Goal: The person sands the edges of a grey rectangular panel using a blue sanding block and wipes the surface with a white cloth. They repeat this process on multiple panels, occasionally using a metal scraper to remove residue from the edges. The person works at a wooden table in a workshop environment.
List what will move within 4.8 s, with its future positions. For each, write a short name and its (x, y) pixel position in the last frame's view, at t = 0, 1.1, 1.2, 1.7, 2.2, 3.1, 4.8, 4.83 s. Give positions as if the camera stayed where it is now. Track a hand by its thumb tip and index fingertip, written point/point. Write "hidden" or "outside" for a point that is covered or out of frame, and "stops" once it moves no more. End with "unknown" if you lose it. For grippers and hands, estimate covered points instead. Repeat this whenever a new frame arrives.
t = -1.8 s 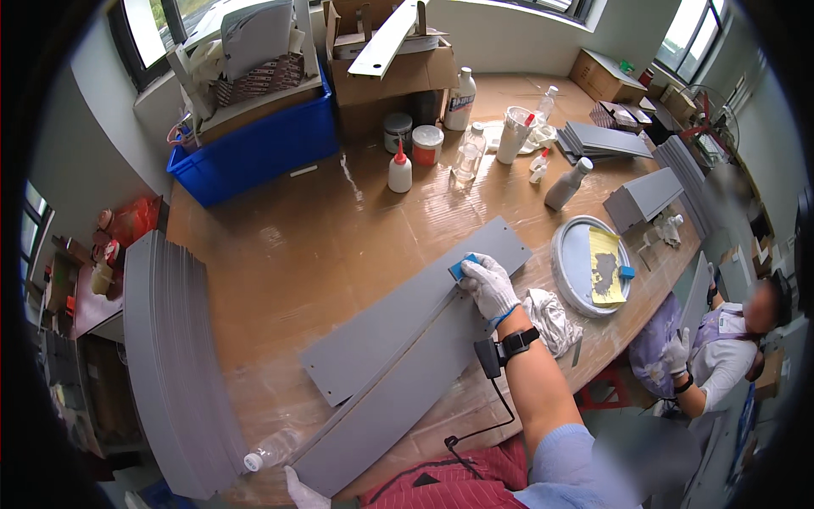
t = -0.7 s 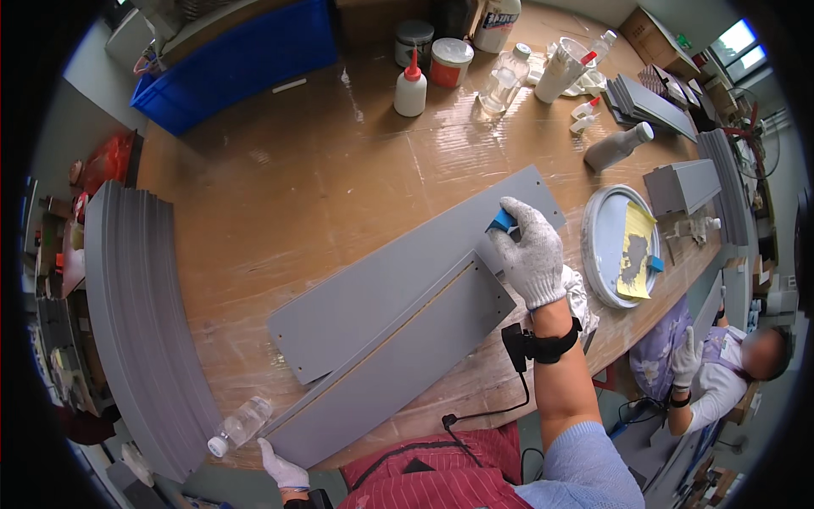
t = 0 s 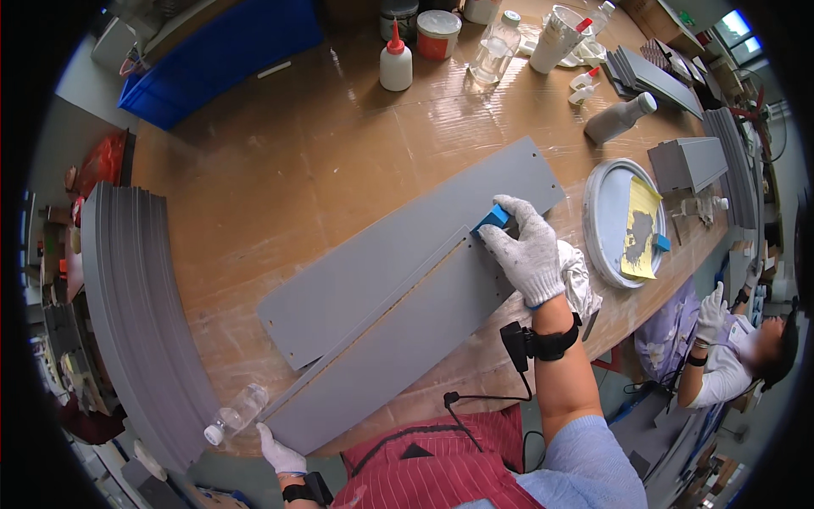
grey panel with a long groove: (401, 341) (370, 319) (367, 317) (375, 327) (379, 354) (331, 473) (375, 339) (375, 335)
blue sanding block: (492, 220) (529, 261) (532, 261) (502, 299) (482, 323) (368, 505) (540, 256) (551, 250)
right hand: (485, 230)/(500, 203) (525, 263)/(540, 249) (524, 264)/(541, 251) (496, 305)/(518, 282) (471, 331)/(493, 307) (365, 504)/outside (522, 267)/(551, 250) (532, 255)/(560, 241)

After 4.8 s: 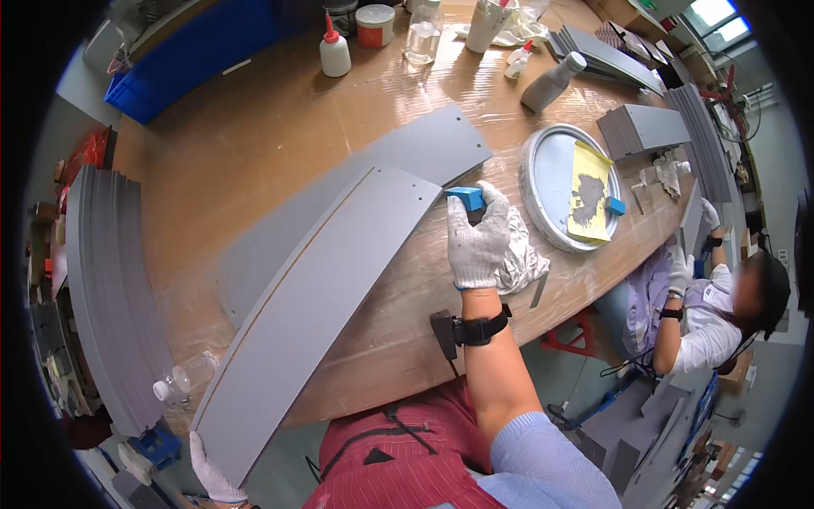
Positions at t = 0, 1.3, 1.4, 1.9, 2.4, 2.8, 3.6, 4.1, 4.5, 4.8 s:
grey panel with a long groove: (312, 305) (309, 326) (302, 333) (295, 339) (286, 335) (307, 307) (339, 298) (317, 308) (238, 329) (97, 331)
blue sanding block: (466, 199) (568, 216) stops
white cloth: (521, 257) (386, 235) (318, 251) (303, 353) (248, 438) (248, 381) (485, 176) (468, 265) stops
left hand: (192, 435)/(210, 416) (204, 411)/(224, 390) (206, 411)/(225, 389) (212, 411)/(240, 387) (212, 416)/(238, 394) (240, 405)/(248, 387) (236, 406)/(236, 393) (240, 430)/(233, 406) (235, 488)/(210, 444) (145, 475)/(132, 443)
right hand: (445, 205)/(474, 189) (373, 213)/(383, 188) (315, 263)/(314, 240) (275, 326)/(278, 298) (256, 459)/(238, 450) (245, 405)/(233, 387) (483, 172)/(488, 143) (363, 310)/(351, 308) (231, 309)/(221, 301) (142, 460)/(138, 431)

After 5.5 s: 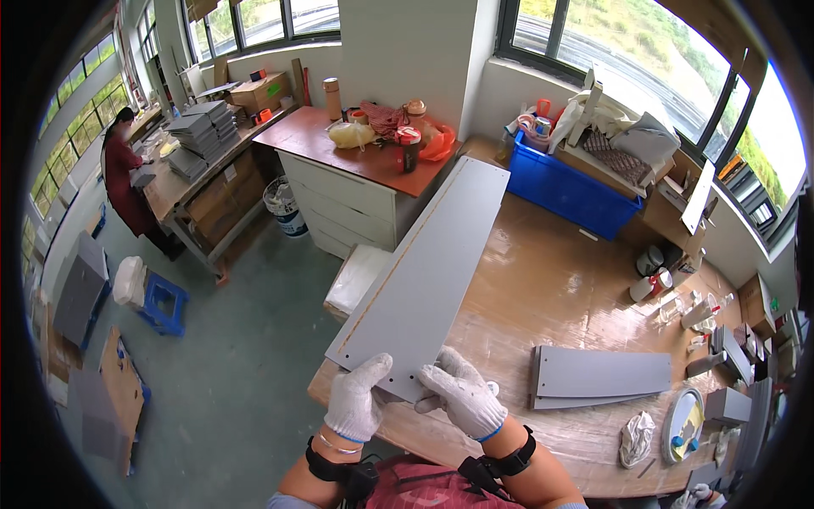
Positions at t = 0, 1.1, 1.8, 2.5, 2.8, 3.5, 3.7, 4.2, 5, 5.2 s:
grey panel with a long groove: (432, 261) (428, 265) (449, 232) stops
white cloth: (637, 439) (637, 439) (637, 439) (637, 439) (637, 439) (637, 433) (628, 429) (616, 386) (646, 400) (635, 418)
clear water bottle with white cap: (484, 392) (484, 392) (484, 392) (488, 393) (507, 357) (524, 307) (545, 315) stops
plain grey panel with holes: (608, 374) (608, 374) (608, 374) (608, 374) (608, 374) (608, 374) (608, 374) (598, 380) (553, 395) (532, 411)
plain grey panel with holes: (600, 400) (600, 400) (600, 400) (600, 400) (600, 400) (600, 400) (600, 400) (600, 400) (566, 417) (586, 386)
left hand: (383, 355)/(389, 339) (342, 323)/(342, 318) (466, 377)/(458, 339) (478, 397)/(481, 379) (495, 343)/(495, 332) (519, 290)/(510, 264) (526, 338)/(523, 306) (560, 417)/(581, 372) (485, 371)/(465, 359) (455, 379)/(436, 365)
right hand: (420, 368)/(417, 353) (401, 402)/(411, 402) (470, 439)/(468, 436) (576, 452)/(572, 452) (608, 453)/(604, 453) (636, 448)/(646, 441) (618, 439)/(633, 421) (614, 390)/(615, 378) (653, 386)/(650, 386) (645, 405)/(643, 404)

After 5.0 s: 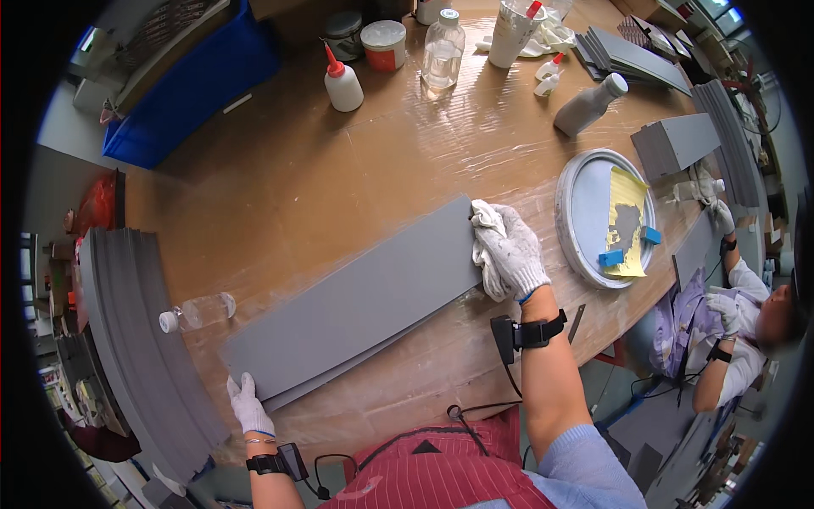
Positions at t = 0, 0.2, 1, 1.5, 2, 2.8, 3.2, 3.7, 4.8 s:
white cloth: (488, 246) (483, 290) (539, 290) stops
plain grey panel with holes: (362, 302) (361, 331) (370, 329) (379, 340) stops
plain grey panel with holes: (360, 358) (360, 282) stops
thin metal scraper: (576, 323) (576, 323) (569, 342) (533, 348) (496, 334) (491, 310) (496, 304) (500, 305) (508, 320)
left hand: (245, 375)/(234, 368) (242, 393)/(231, 386) (327, 399)/(297, 345) (333, 402)/(307, 357) unknown
right hand: (480, 220)/(484, 212) (484, 266)/(487, 254) (566, 353)/(574, 350) (528, 361)/(538, 346) (497, 347)/(502, 330) (497, 320)/(504, 306) (493, 315)/(499, 300) (493, 312)/(499, 299) (499, 326)/(505, 315)

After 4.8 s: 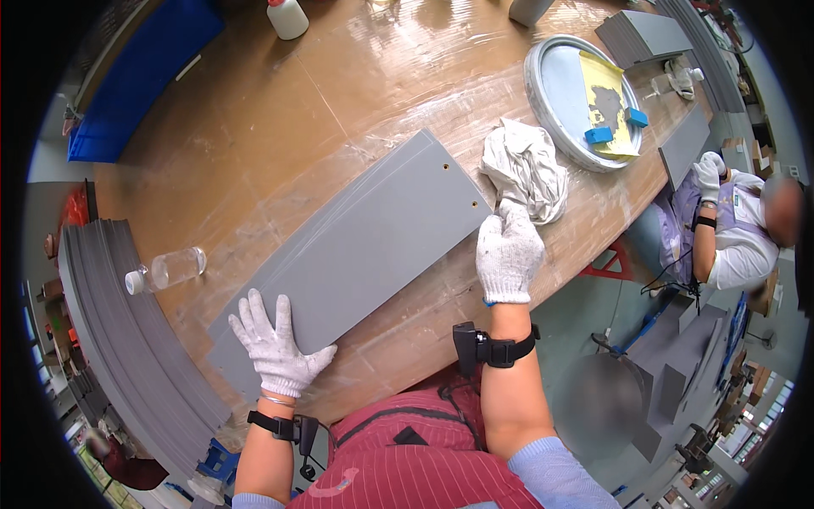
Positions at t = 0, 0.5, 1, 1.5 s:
plain grey panel with holes: (359, 255) (358, 258) (339, 264) (331, 280)
thin metal scraper: (497, 204) (449, 210) (452, 181) (377, 251)
left hand: (329, 345)/(283, 294) (324, 348)/(284, 289) (313, 338)/(267, 286) (251, 395)/(247, 382)
right hand: (489, 215)/(493, 203) (452, 228)/(452, 207) (449, 201)/(447, 183) (381, 272)/(373, 254)

